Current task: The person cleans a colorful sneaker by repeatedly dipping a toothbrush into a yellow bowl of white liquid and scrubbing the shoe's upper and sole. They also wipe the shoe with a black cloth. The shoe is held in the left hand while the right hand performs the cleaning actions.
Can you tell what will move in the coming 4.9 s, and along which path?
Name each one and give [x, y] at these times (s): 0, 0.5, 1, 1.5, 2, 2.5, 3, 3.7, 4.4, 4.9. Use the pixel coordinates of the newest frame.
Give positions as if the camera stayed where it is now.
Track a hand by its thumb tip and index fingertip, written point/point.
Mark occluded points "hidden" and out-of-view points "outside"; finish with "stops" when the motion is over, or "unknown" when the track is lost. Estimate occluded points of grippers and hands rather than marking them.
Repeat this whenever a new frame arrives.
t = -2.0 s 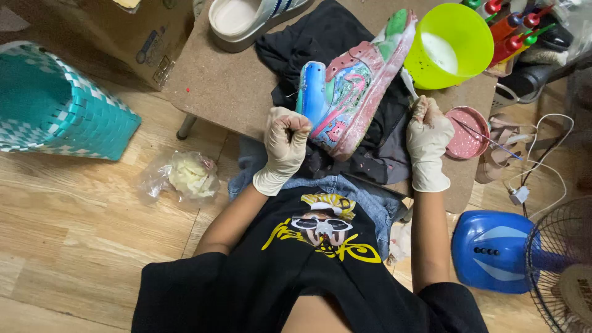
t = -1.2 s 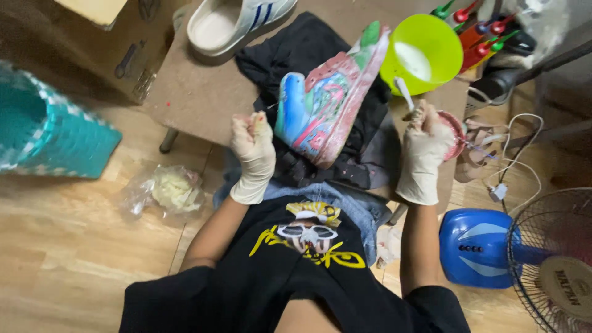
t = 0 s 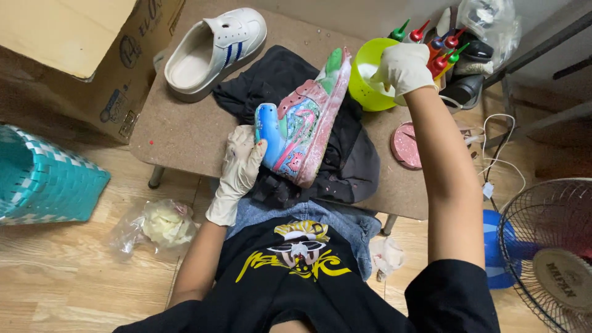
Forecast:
white toothbrush: [374, 80] hidden hidden hidden hidden hidden hidden [378, 73] [401, 94] [413, 94]
left hand: [265, 142]/[267, 136] [262, 144]/[268, 131] [263, 142]/[268, 132] [267, 143]/[268, 134] [267, 142]/[268, 132] [267, 142]/[268, 133] [267, 142]/[268, 133] [270, 140]/[270, 134] [256, 134]/[262, 132] [256, 135]/[262, 134]
right hand: [373, 83]/[390, 76] [379, 72]/[385, 63] [371, 64]/[379, 51] [374, 64]/[386, 52] [380, 58]/[387, 54] [376, 64]/[384, 59] [370, 67]/[381, 58] [372, 71]/[389, 73] [409, 101]/[422, 118] [420, 101]/[423, 113]

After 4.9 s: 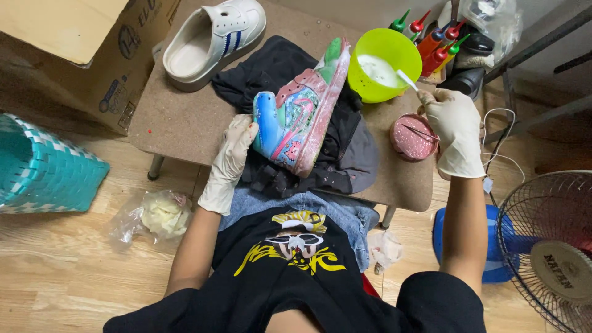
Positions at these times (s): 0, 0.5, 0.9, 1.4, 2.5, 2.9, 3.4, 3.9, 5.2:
white toothbrush: [413, 85] [410, 89] [409, 88] [411, 87] [400, 92] [409, 80] [400, 88] [345, 117] [326, 126]
right hand: [420, 93]/[422, 105] [415, 96]/[421, 113] [415, 95]/[418, 115] [418, 92]/[418, 110] [404, 98]/[410, 120] [417, 88]/[422, 99] [407, 94]/[415, 112] [349, 122]/[357, 126] [334, 129]/[346, 127]

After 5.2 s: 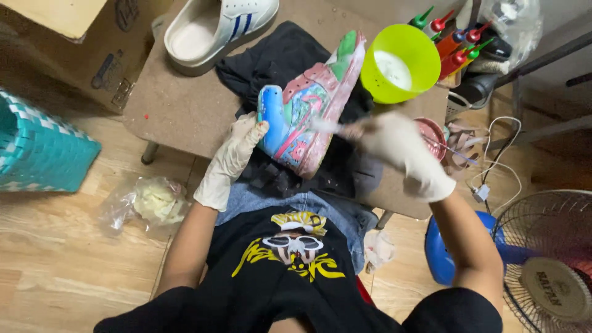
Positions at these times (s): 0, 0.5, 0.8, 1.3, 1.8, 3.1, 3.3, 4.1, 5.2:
white toothbrush: [337, 129] [337, 135] [355, 94] [336, 120] [331, 128] [349, 124] [336, 137] [331, 127] [353, 98]
left hand: [267, 124]/[273, 122] [264, 119]/[276, 120] [263, 129]/[271, 116] [257, 118]/[271, 130] [256, 118]/[265, 125] [259, 133]/[264, 121] [259, 126]/[266, 123] [257, 125]/[266, 120] [260, 135]/[262, 118]
right hand: [345, 133]/[356, 131] [349, 138]/[350, 138] [361, 98]/[387, 114] [344, 127]/[361, 133] [343, 135]/[354, 145] [355, 128]/[365, 134] [345, 143]/[360, 146] [341, 136]/[357, 139] [362, 107]/[381, 116]

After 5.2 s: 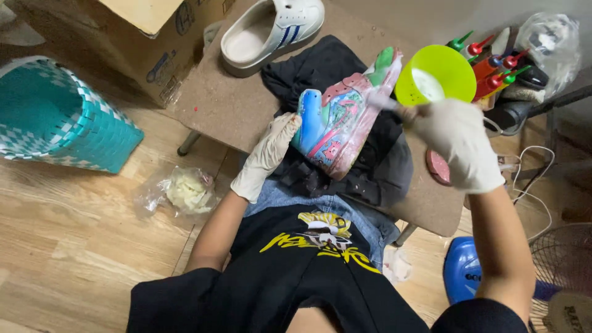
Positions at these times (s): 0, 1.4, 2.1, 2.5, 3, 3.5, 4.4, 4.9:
white toothbrush: [390, 105] [396, 99] [381, 129] [389, 119] [390, 111] [368, 131] [382, 115] [384, 121]
left hand: [294, 132]/[297, 117] [264, 96]/[278, 127] [298, 120]/[298, 117] [299, 117]/[302, 105] [293, 108]/[294, 109] [281, 108]/[288, 115] [258, 98]/[269, 106] [308, 120]/[312, 118]
right hand: [399, 112]/[415, 124] [403, 105]/[418, 122] [390, 136]/[407, 158] [398, 127]/[410, 152] [398, 119]/[411, 129] [382, 142]/[386, 142] [392, 120]/[394, 129] [388, 125]/[396, 147]

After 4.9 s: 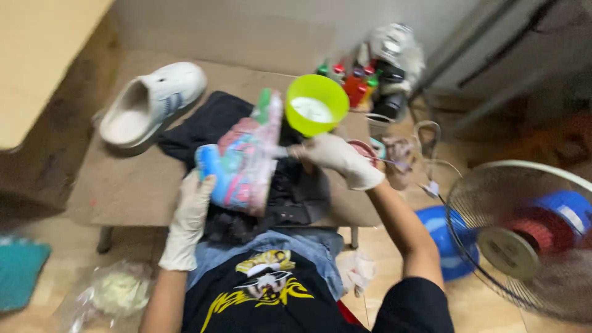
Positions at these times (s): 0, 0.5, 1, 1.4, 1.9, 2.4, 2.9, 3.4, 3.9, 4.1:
colorful high-top sneaker: [242, 162] [241, 159] [246, 161] [241, 161] [244, 163] [243, 160] [245, 161] [232, 154] stops
white toothbrush: [284, 152] [281, 157] [279, 153] [279, 168] [272, 176] [280, 156] [328, 86] [318, 103] [310, 111] [310, 111]
left hand: [213, 176]/[219, 172] [204, 171]/[213, 166] [209, 174]/[219, 171] [207, 175]/[214, 180] [207, 176]/[214, 181] [205, 174]/[209, 185] [203, 180]/[209, 171] [178, 165]/[199, 157] stops
right hand: [287, 155]/[304, 170] [288, 154]/[310, 170] [287, 153]/[303, 162] [288, 161]/[309, 173] [281, 164]/[301, 175] [285, 158]/[304, 161] [338, 90]/[353, 106] [326, 98]/[341, 97] [308, 114]/[324, 101] [308, 114]/[325, 104]

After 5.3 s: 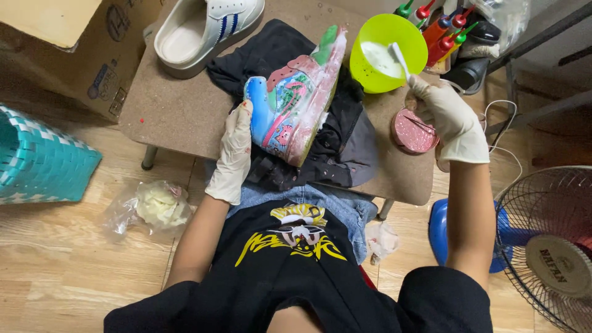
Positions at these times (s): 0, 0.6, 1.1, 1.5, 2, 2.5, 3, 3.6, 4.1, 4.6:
white toothbrush: [403, 65] [337, 101] [338, 89] [316, 110] [317, 109] [324, 117] [326, 103] [332, 84] [342, 63] [338, 61]
left hand: [244, 107]/[250, 102] [248, 109]/[253, 105] [255, 121]/[251, 102] [248, 106]/[255, 100] [251, 111]/[256, 103] [250, 112]/[253, 102] [246, 113]/[252, 104] [251, 123]/[253, 104] [248, 110]/[253, 102] [254, 112]/[261, 101]
right hand: [409, 79]/[410, 104] [347, 103]/[352, 114] [348, 93]/[366, 105] [325, 114]/[351, 136] [321, 111]/[342, 121] [333, 121]/[355, 137] [335, 105]/[353, 107] [344, 86]/[363, 97] [351, 65]/[365, 87] [352, 63]/[350, 68]

